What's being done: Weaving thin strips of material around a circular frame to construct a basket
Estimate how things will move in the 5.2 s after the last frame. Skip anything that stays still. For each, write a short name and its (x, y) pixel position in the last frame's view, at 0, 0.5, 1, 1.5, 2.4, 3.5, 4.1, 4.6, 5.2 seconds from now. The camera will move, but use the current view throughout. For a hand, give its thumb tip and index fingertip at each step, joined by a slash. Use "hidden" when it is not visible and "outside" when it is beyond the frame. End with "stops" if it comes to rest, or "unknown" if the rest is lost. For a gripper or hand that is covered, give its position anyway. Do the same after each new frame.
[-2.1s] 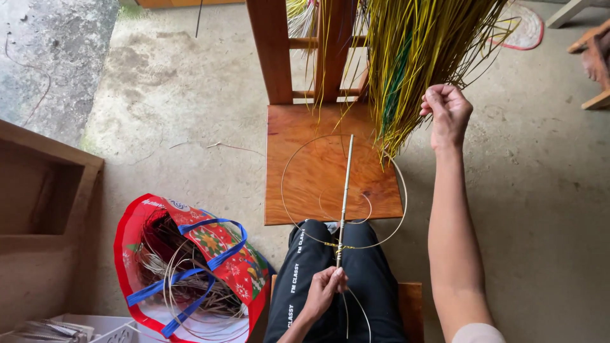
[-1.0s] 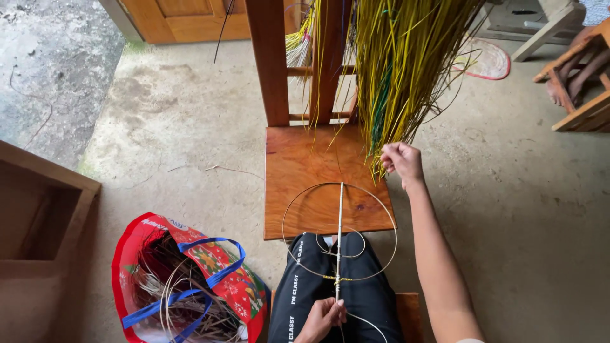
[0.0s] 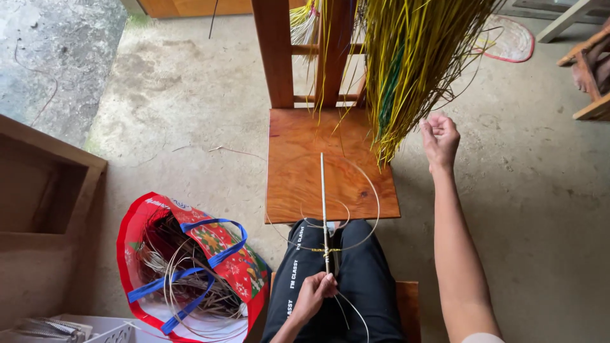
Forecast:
circular hoop frame with wrapped central stick: (324, 202) (332, 205) (328, 208) (325, 217) (323, 215) stops
bundle of yellow strips: (412, 57) (442, 65) (480, 97) (356, 82) (392, 107) stops
single yellow strip: hidden hidden hidden hidden hidden hidden hidden (371, 265) outside
left hand: (331, 274)/(336, 286) (330, 275)/(333, 287) (330, 279)/(333, 290) (337, 291)/(339, 305) (339, 288)/(340, 299) outside (482, 128)/(476, 147) outside (318, 305)/(321, 301)
right hand: (423, 119)/(430, 119) (433, 98)/(435, 96) (466, 133)/(460, 145) (328, 147)/(329, 135) (384, 145)/(422, 130) (430, 180)/(425, 176) (475, 186)/(457, 185) (394, 327)/(379, 312) (323, 308)/(317, 295)

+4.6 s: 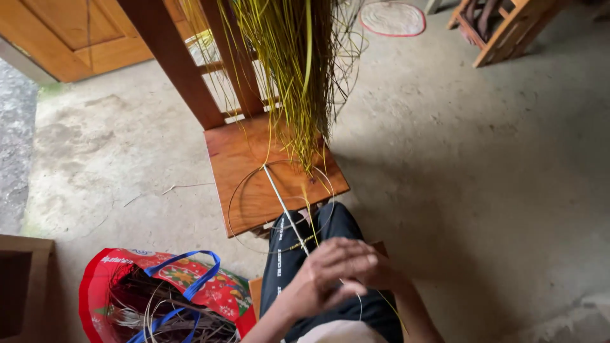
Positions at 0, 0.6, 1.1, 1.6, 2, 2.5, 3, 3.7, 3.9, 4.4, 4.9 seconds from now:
circular hoop frame with wrapped central stick: (284, 208) (284, 208) (284, 208) (284, 208) (284, 208) (284, 208) (281, 201) (249, 233) (227, 255) (285, 248) (289, 244)
single yellow strip: (311, 217) (349, 311) (364, 283) (275, 276) (300, 249) (398, 229) (431, 224) (317, 217) (293, 227) (284, 280) (271, 257)
left hand: (360, 289)/(370, 260) (285, 275)/(287, 271) (253, 291)/(254, 299) (274, 280)/(270, 285) (287, 261)/(288, 262) (213, 244)/(214, 245) (242, 244)/(239, 235) (221, 304)/(215, 293) (206, 333)/(173, 328) (272, 263)/(272, 268) (263, 270)/(262, 276)
right hand: (349, 264)/(338, 261) (286, 273)/(277, 263) (298, 242)/(288, 248) (289, 275)/(277, 240) (298, 258)/(303, 262) (410, 203)/(408, 201) (444, 202)/(441, 193) (251, 234)/(251, 227) (223, 252)/(237, 251) (277, 259)/(287, 256) (282, 247)/(291, 248)

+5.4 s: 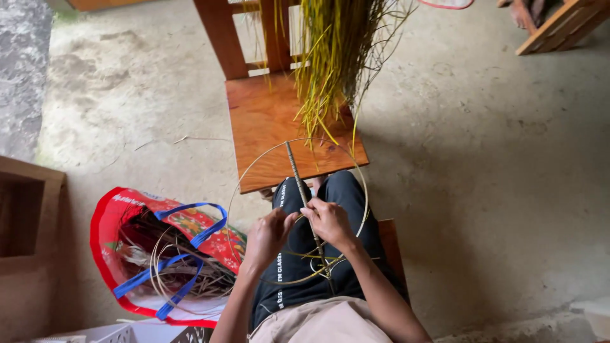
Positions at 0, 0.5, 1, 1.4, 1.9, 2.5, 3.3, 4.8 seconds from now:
circular hoop frame with wrapped central stick: (307, 208) (304, 213) (306, 215) (289, 213) (283, 218) (276, 221) (273, 226) (281, 227)
single yellow strip: (305, 217) (339, 253) (378, 275) (305, 219) (356, 194) (311, 200) (307, 197) (329, 194)
left hand: (295, 217)/(286, 225) (377, 324)/(377, 299) (303, 216)/(290, 203) (287, 209)/(294, 211) (282, 217)/(285, 217) (282, 217)/(284, 218) (276, 223)/(279, 218) (274, 227)/(278, 222)
right hand: (303, 208)/(309, 211) (297, 215)/(308, 219) (305, 215)/(310, 219) (316, 222)/(319, 231) (440, 181)/(436, 179) (318, 208)/(314, 203) (321, 193)/(319, 196) (380, 159)/(378, 157)

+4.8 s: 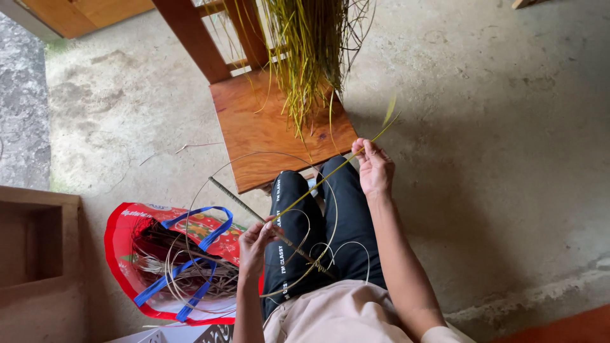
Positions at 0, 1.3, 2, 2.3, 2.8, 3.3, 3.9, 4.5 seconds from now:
circular hoop frame with wrapped central stick: (264, 222) (274, 214) (302, 200) (277, 198) (289, 200) (292, 200) (289, 203) (310, 166)
single yellow strip: (319, 183) (329, 173) (321, 200) (317, 193) (330, 191) (328, 192) (332, 192) (338, 172)
left hand: (269, 223)/(273, 217) (277, 214)/(285, 213) (308, 202)/(313, 205) (284, 197)/(290, 200) (293, 203)/(298, 205) (242, 154)/(227, 143) (259, 143)/(260, 137) (258, 198)/(267, 188)
right hand: (367, 142)/(364, 139) (391, 164)/(389, 172) (316, 200)/(320, 202) (332, 190)/(334, 192) (356, 183)/(356, 176) (356, 182)/(355, 177) (360, 182)/(360, 181) (364, 167)/(364, 171)

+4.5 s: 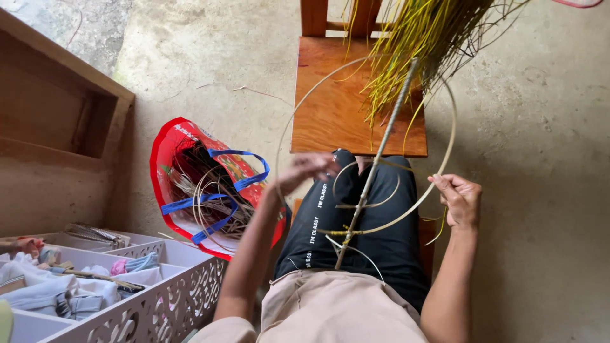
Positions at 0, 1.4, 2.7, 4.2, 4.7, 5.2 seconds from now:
circular hoop frame with wrapped central stick: (379, 152) (334, 176) (335, 173) (324, 130) (330, 149) (324, 153)
single yellow strip: (405, 170) (379, 182) (377, 176) (357, 165) (370, 178) (370, 182)
left hand: (324, 163)/(334, 156) (337, 191)/(338, 196) (338, 186)/(344, 189) (319, 140)/(319, 140) (347, 110)/(342, 82) (330, 108)/(337, 103)
right hand: (436, 175)/(434, 179) (416, 181)/(413, 180) (415, 177)/(413, 178) (389, 193)/(388, 195) (408, 193)/(405, 193) (408, 193)/(404, 193)

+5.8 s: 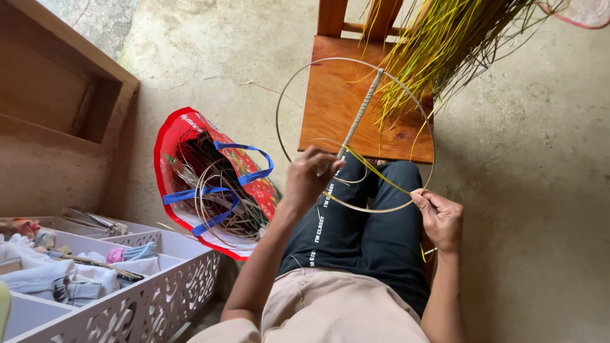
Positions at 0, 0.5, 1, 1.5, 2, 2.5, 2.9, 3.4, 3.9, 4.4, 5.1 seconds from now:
circular hoop frame with wrapped central stick: (348, 139) (341, 132) (338, 169) (336, 171) (335, 172) (334, 172) (335, 164) (322, 126) (317, 128) (315, 130) (320, 151)
single yellow strip: (380, 174) (374, 178) (381, 186) (384, 187) (381, 188) (381, 188) (384, 177) (349, 174) (352, 171) (351, 172) (370, 175)
left hand: (344, 164)/(339, 162) (347, 143)/(348, 157) (337, 190)/(341, 200) (332, 192)/(337, 203) (331, 193)/(335, 203) (331, 192)/(335, 203) (332, 172)/(343, 178) (316, 136)/(319, 142) (312, 139)/(312, 145) (311, 140)/(311, 146) (315, 160)/(322, 170)
right hand: (415, 195)/(412, 198) (402, 213)/(402, 213) (420, 189)/(425, 185) (425, 193)/(425, 190) (421, 195)/(420, 192) (422, 194)/(420, 190) (420, 192)/(417, 189) (376, 209)/(375, 208) (388, 207)/(386, 206) (386, 206)/(384, 203) (404, 190)/(401, 186)

